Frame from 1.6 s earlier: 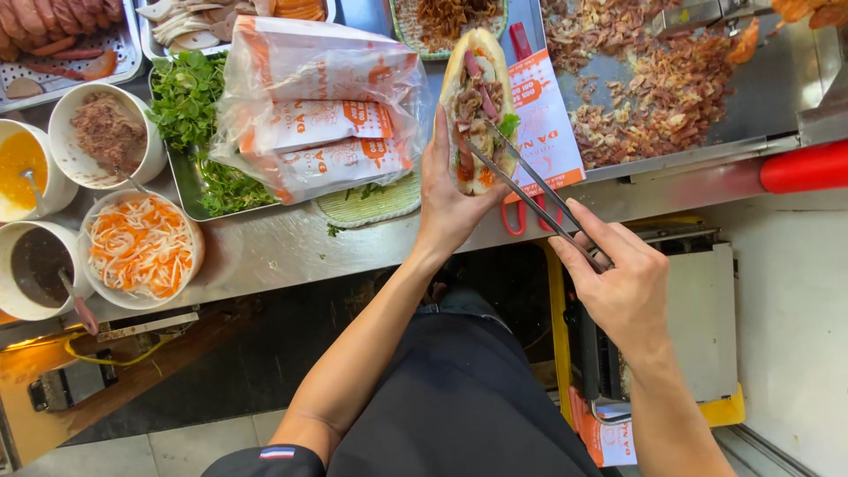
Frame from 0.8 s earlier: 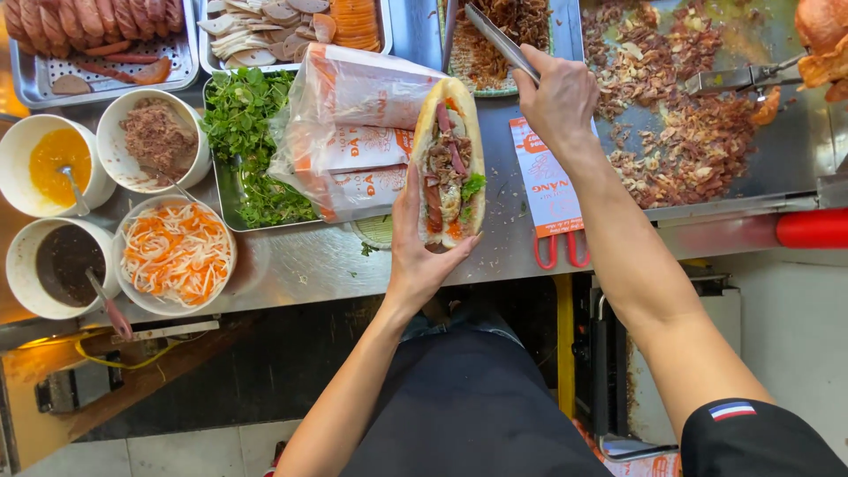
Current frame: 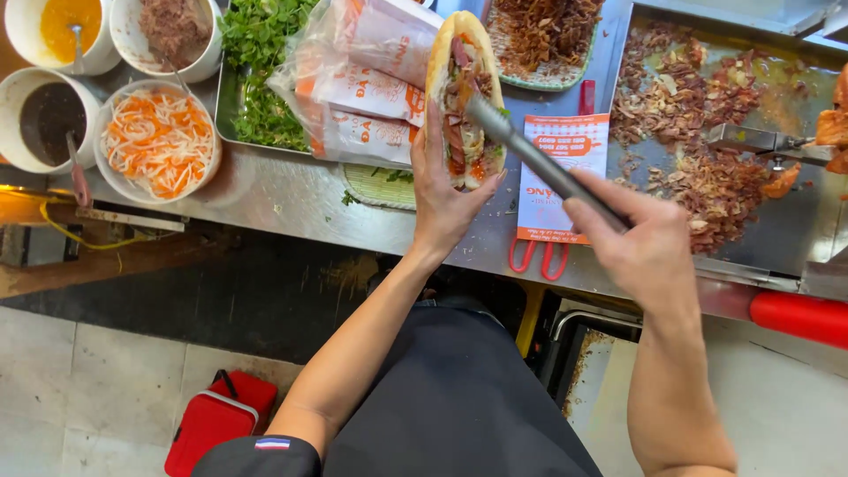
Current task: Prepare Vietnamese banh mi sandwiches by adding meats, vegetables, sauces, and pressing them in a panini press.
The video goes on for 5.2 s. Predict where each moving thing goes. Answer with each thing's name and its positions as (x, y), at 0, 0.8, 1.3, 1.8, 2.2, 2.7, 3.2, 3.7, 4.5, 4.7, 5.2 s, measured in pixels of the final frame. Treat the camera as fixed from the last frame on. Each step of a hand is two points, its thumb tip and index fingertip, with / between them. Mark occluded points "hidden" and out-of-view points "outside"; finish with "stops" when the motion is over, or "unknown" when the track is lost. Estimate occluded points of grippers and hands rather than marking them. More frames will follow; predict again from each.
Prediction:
filled banh mi sandwich: (465, 101) (152, 152) outside outside outside outside outside outside outside outside outside
metal tongs: (543, 164) (277, 86) hidden hidden hidden hidden hidden outside outside outside outside
left hand: (497, 179)/(423, 101) (231, 193)/(76, 149) outside outside outside outside outside (6, 215)/outside outside outside outside
right hand: (578, 205)/(586, 168) (290, 146)/(273, 85) unknown

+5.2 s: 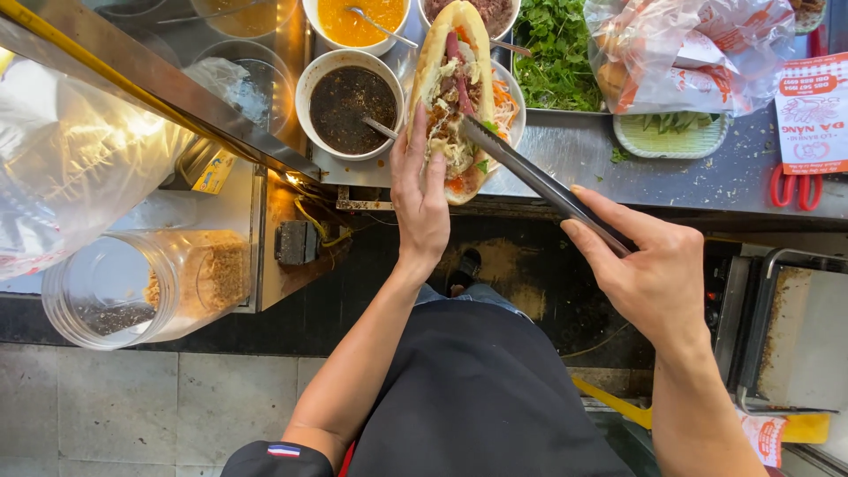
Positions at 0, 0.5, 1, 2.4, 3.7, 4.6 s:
filled banh mi sandwich: (453, 102) (417, 110) (383, 124) (415, 90) (432, 110) (341, 198)
metal tongs: (546, 184) (555, 147) (513, 156) (490, 185) (495, 113) (564, 81)
portion of pale shredded chicken: (448, 135) (414, 150) (384, 162) hidden hidden hidden
portion of pickled carrot and daikon: hidden hidden (455, 117) (407, 82) (428, 112) (350, 198)
left hand: (435, 157)/(417, 103) (420, 177)/(378, 119) (421, 195)/(343, 133) (469, 161)/(370, 90) (480, 191)/(380, 124) (404, 249)/(296, 220)
right hand: (569, 224)/(584, 184) (576, 208)/(596, 161) (525, 185)/(537, 155) (520, 227)/(533, 178) (528, 179)/(550, 131) (422, 111)/(418, 93)

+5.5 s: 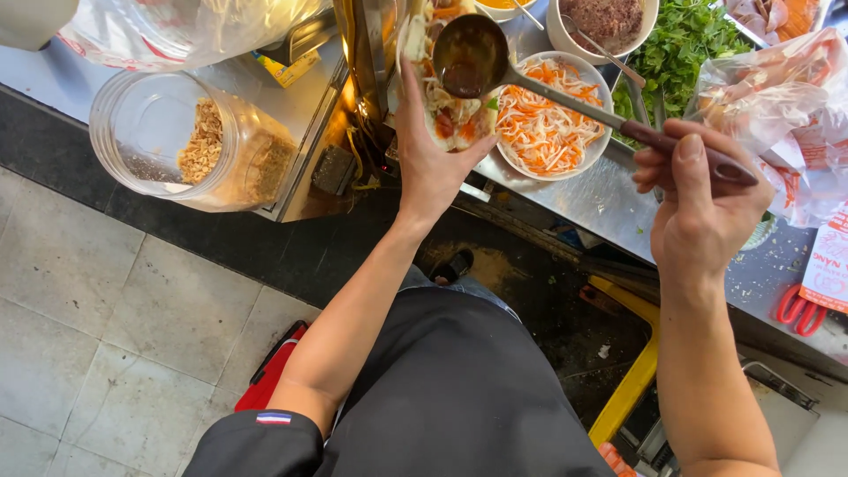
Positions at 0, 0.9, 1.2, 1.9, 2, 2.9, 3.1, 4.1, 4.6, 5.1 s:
filled banh mi sandwich: (448, 93) (452, 77) (445, 110) (816, 317) (834, 377) (824, 473) (778, 474) (733, 467) hidden hidden
sauce ladle with reddish handle: (583, 109) (607, 107) (508, 101) (493, 115) stops
panini press lid with bar handle: (782, 424) (782, 424) (782, 424) (782, 424) (782, 424) (782, 424) (782, 424) outside (759, 454) (732, 435)
portion of pickled carrot and daikon: hidden (452, 85) (444, 116) (811, 318) (829, 378) hidden hidden hidden hidden hidden
left hand: (497, 140)/(401, 60) (492, 159)/(403, 65) (473, 198)/(398, 104) (770, 313)/(741, 237) (813, 354)/(793, 333) outside/(803, 458) (812, 442)/(789, 425) outside (764, 403)/(772, 407) (718, 378)/(726, 379)
right hand: (688, 146)/(671, 135) (684, 201)/(686, 172) (527, 143)/(533, 124) (803, 385)/(814, 345) (835, 450)/(840, 408) (784, 476)/outside (752, 468)/outside (725, 451)/(722, 470) (696, 442)/(685, 459) outside

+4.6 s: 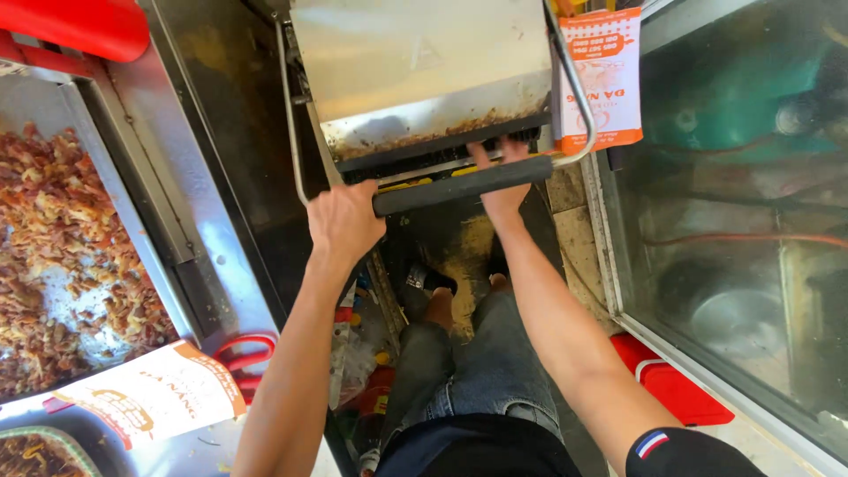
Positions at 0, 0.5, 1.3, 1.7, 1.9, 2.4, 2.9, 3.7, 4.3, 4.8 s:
metal tongs: outside outside outside outside outside outside outside outside (488, 286) (464, 212)
panini press lid with bar handle: (424, 73) (423, 78) (419, 75) (419, 75) (419, 75) (419, 75) (419, 75) (419, 75) (419, 75) (445, 49)
white and orange paper sandwich bag: (599, 82) (598, 85) (503, 139) (366, 428) outside outside outside outside (418, 248) (362, 117)
left hand: (372, 216)/(367, 202) (385, 232)/(378, 221) (515, 228)/(500, 207) outside outside outside outside outside (392, 264)/(389, 250) (332, 148)/(322, 128)
right hand: (473, 148)/(504, 138) (630, 125)/(653, 120) (566, 175)/(560, 177) outside outside outside outside outside (541, 317)/(515, 306) (484, 246)/(472, 235)

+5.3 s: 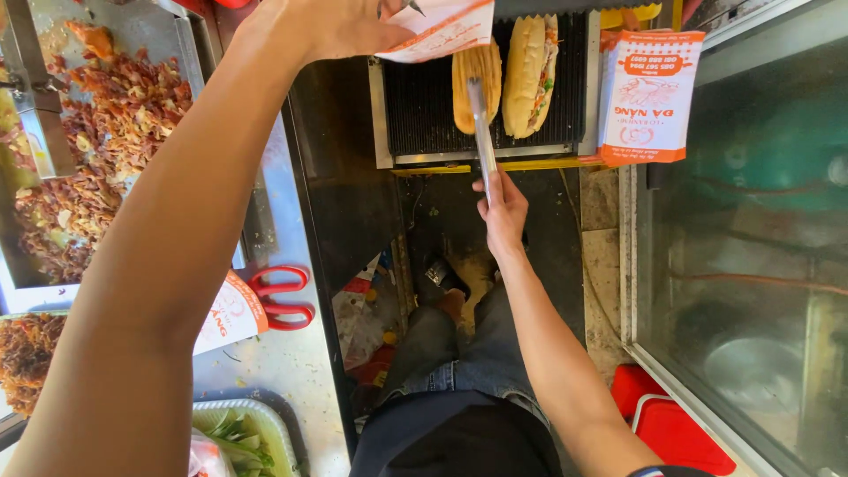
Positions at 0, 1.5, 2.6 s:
metal tongs: (484, 143) (263, 362) (171, 182)
panini press lid with bar handle: (543, 5) outside outside
white and orange paper sandwich bag: (440, 29) (99, 473) outside
toasted banh mi sandwich: (477, 85) hidden outside
clear plastic bag of wrapped sandwiches: (208, 458) (208, 458) outside
left hand: (408, 36)/(392, 14) outside/(95, 458) outside
right hand: (494, 174)/(489, 160) (243, 440)/(237, 417) outside

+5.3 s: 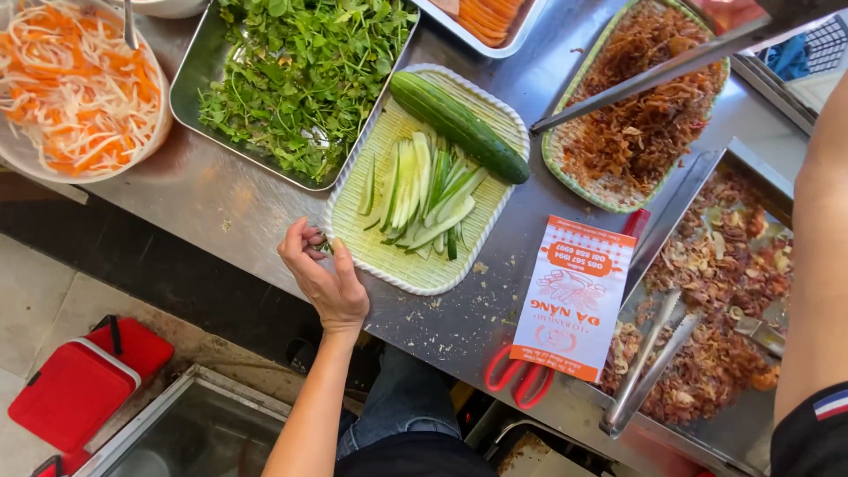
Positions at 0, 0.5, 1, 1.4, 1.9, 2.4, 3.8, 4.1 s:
split baguette with chili sauce and pate: hidden hidden hidden hidden (134, 342) (191, 322) outside outside
metal pate spoon: (129, 23) (129, 23) (129, 23) (129, 23) (129, 23) (129, 23) (98, 0) (98, 3)
left hand: (340, 245)/(301, 219) (350, 246)/(310, 217) (280, 114)/(208, 57) unknown

